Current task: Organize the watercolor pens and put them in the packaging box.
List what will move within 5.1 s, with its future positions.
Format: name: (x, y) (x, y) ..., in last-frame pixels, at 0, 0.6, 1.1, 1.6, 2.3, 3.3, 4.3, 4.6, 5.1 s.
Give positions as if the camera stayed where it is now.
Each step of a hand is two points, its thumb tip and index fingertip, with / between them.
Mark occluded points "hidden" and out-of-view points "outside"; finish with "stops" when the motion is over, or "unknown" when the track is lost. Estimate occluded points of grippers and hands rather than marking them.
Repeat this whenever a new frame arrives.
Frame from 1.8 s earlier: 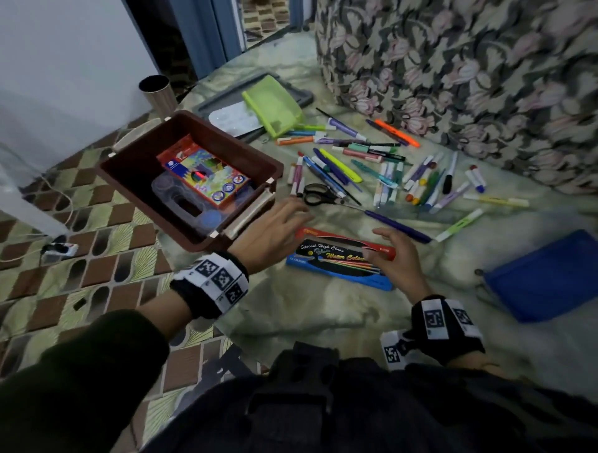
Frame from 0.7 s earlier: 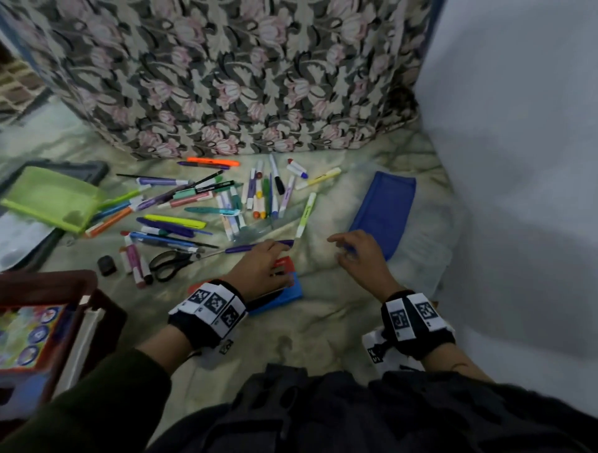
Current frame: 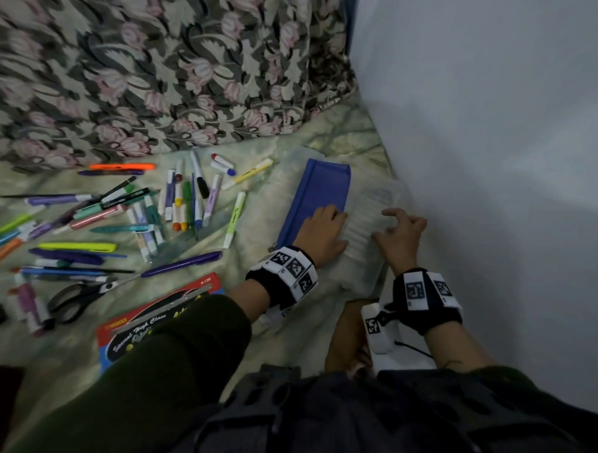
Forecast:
clear plastic pen tray: (366, 229) (305, 205) (173, 301) (179, 316) (184, 318) stops
white pen with amber cap: (184, 217) (184, 217) (184, 217) (184, 217) hidden hidden (197, 226) (184, 223) (219, 288)
white pen with orange cap: (177, 218) (177, 218) (177, 218) (177, 218) hidden hidden (140, 265) (177, 284) (207, 296)
left hand: (349, 238)/(346, 210) (293, 216)/(262, 182) (172, 334)/(140, 268) (161, 355)/(141, 296) (160, 239)/(164, 223) (169, 230)/(171, 218) (131, 250)/(131, 247) (164, 270)/(173, 262) (196, 287)/(198, 277)
right hand: (374, 235)/(383, 214) (326, 210)/(326, 186) (197, 270)/(175, 272) (190, 339)/(171, 287) (184, 222)/(174, 221) (191, 225)/(182, 222) (192, 224)/(193, 229) (182, 229)/(176, 225) (210, 285)/(210, 275)

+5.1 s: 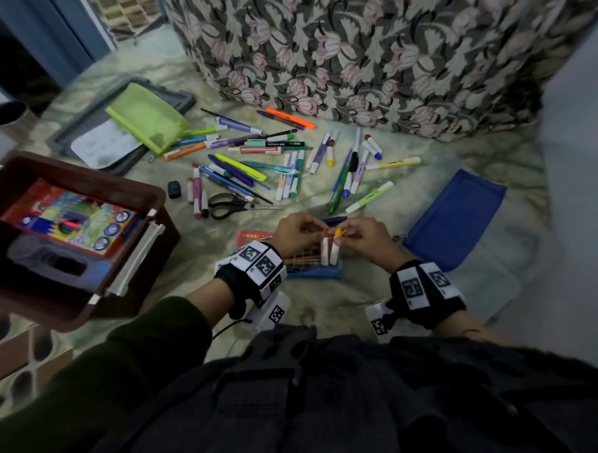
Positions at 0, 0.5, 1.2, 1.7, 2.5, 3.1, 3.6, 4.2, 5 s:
white pen with amber cap: (335, 247) (333, 252) (333, 255) stops
white pen with indigo cap: (372, 149) (372, 149) (372, 149) (372, 149) (371, 147) (324, 226) (320, 252) (319, 257) (318, 259)
white pen with yellow cap: (330, 155) (330, 155) (330, 155) (330, 155) (338, 164) (304, 217) (311, 253) (311, 254) (310, 258)
left hand: (323, 236)/(326, 229) (328, 247)/(326, 231) (331, 240)/(323, 231) (335, 169)/(340, 166) (327, 165)/(329, 155) (304, 209)/(302, 200) (313, 243)/(308, 234) (304, 242)/(305, 231) (301, 236)/(303, 230)
right hand: (334, 240)/(335, 233) (328, 241)/(332, 230) (332, 236)/(334, 228) (375, 162)/(365, 158) (377, 150)/(376, 145) (328, 217)/(323, 204) (325, 239)/(318, 231) (313, 246)/(310, 235) (318, 237)/(314, 230)

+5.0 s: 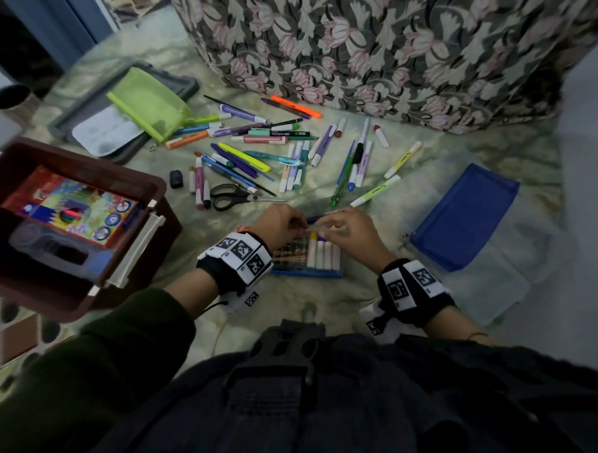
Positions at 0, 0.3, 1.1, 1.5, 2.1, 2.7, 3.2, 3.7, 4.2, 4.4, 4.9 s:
white pen with red cap: (381, 135) (381, 135) (377, 142) (371, 160) (306, 242) (307, 249) stops
white pen with brown cap: (340, 128) (340, 128) (344, 147) (346, 158) (296, 244) (295, 250) stops
left hand: (303, 230)/(305, 224) (316, 188)/(320, 184) (336, 140)/(341, 133) (340, 159)/(343, 155) (303, 229)/(301, 223) (300, 249)/(299, 236) (297, 250)/(289, 236) (298, 245)/(291, 234) (289, 230)/(291, 225) (291, 229)/(291, 226) (242, 204)/(246, 192)
right hand: (320, 232)/(316, 224) (363, 181)/(355, 173) (384, 148)/(379, 146) (367, 174)/(365, 154) (306, 229)/(310, 224) (301, 233)/(310, 230) (302, 234)/(305, 230) (304, 242)/(304, 232) (295, 252)/(292, 238) (297, 249)/(293, 239) (344, 185)/(337, 179)

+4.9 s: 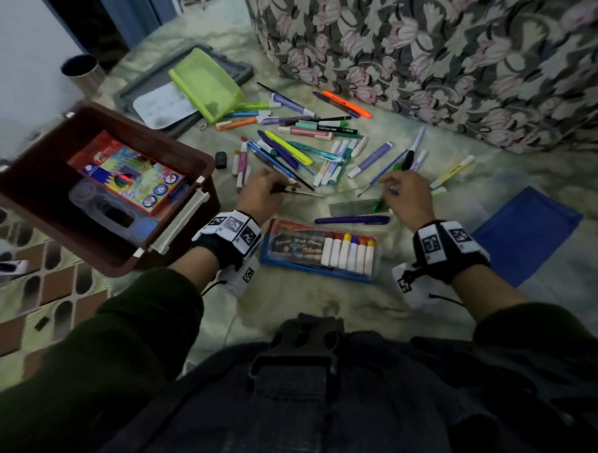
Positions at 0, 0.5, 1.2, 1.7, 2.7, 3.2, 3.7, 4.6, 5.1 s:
white pen with blue cap: (394, 182) (392, 182) (365, 190) (325, 244) (317, 248) stops
white pen with black cap: (248, 176) (257, 177) (270, 180) (312, 242) (309, 248) stops
left hand: (280, 194)/(286, 183) (253, 185)/(248, 164) (277, 183)/(273, 169) (315, 231)/(316, 223) (305, 229)/(306, 217) (301, 224)/(306, 221) (304, 225)/(305, 221) (292, 202)/(296, 196) (248, 174)/(239, 153)
right hand: (386, 190)/(379, 182) (384, 186)/(393, 175) (368, 187)/(364, 177) (325, 231)/(322, 221) (315, 238)/(312, 227) (304, 244)/(306, 236) (317, 235)/(318, 229) (313, 193)/(305, 189) (277, 152)/(262, 146)

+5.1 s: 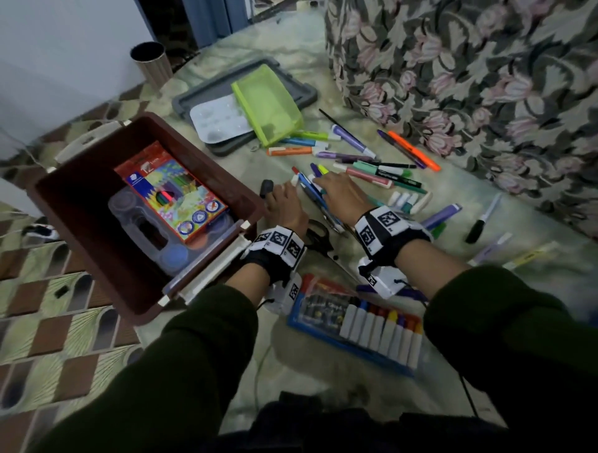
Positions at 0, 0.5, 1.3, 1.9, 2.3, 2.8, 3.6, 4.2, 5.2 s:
white pen with dark green cap: hidden (321, 190) (356, 292) (340, 314) (338, 321) (336, 326) (338, 322) stops
white pen with ochre cap: hidden hidden (336, 296) (332, 320) (330, 321) (328, 325) (330, 319) stops
left hand: (293, 210)/(288, 185) (293, 199)/(287, 183) (341, 280)/(349, 266) (339, 305)/(346, 284) (329, 291)/(335, 277) (320, 286)/(328, 282) (330, 296)/(334, 283) (332, 285)/(337, 282) (391, 173)/(405, 164)
right hand: (329, 195)/(314, 183) (329, 199)/(320, 194) (360, 279)/(361, 268) (344, 300)/(347, 291) (333, 313)/(331, 297) (330, 312)/(327, 303) (332, 314)/(337, 298) (344, 301)/(346, 293) (420, 215)/(414, 204)

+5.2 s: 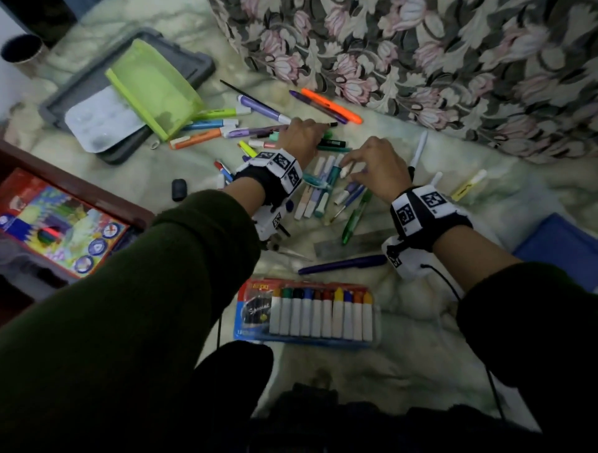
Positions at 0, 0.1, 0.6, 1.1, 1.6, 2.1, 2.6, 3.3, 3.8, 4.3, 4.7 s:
red and blue watercolor packaging box: (304, 314) (304, 314) (304, 314) (304, 314) (304, 314) (304, 314) (302, 311) (304, 308) (294, 306) (288, 309) (283, 312)
clear plastic pen tray: (312, 313) (312, 313) (312, 313) (312, 313) (312, 313) (312, 313) (305, 308) (350, 310) (406, 381) (414, 396) (401, 389)
white pen with black cap: (296, 312) (296, 312) (296, 312) (296, 312) (296, 313) (295, 313) (294, 314) (345, 317) (397, 388) (408, 402) (392, 393)
white pen with dark green cap: (285, 311) (285, 311) (285, 311) (285, 311) (285, 310) (285, 310) (285, 309) (337, 306) (389, 370) (399, 386) (383, 376)
white pen with ochre cap: (275, 311) (275, 311) (275, 311) (275, 311) (275, 310) (275, 310) (275, 309) (327, 304) (380, 364) (391, 381) (373, 370)
white pen with pale cap: (348, 169) (350, 170) (343, 167) (283, 260) (267, 305) (262, 320) (266, 313) (316, 300) (370, 359) (382, 376) (365, 366)
white pen with light green cap: hidden hidden (319, 130) (273, 252) (256, 308) (256, 308) (257, 305) (311, 288) (365, 340) (377, 356) (359, 347)
left hand: (312, 137)/(326, 123) (314, 140)/(324, 129) (316, 141)/(317, 129) (278, 254)/(277, 235) (260, 299)/(256, 280) (251, 302)/(247, 281) (241, 301)/(245, 277) (245, 334)/(257, 267) (277, 353)/(296, 284) (307, 380)/(348, 334) (303, 386)/(344, 340)
right hand: (350, 177)/(343, 165) (349, 176)/(346, 167) (342, 169)/(340, 161) (283, 254)/(279, 242) (269, 292)/(269, 278) (266, 301)/(259, 291) (297, 343)/(295, 274) (331, 341)/(357, 281) (376, 405)/(417, 352) (390, 417)/(431, 368) (374, 406)/(409, 356)

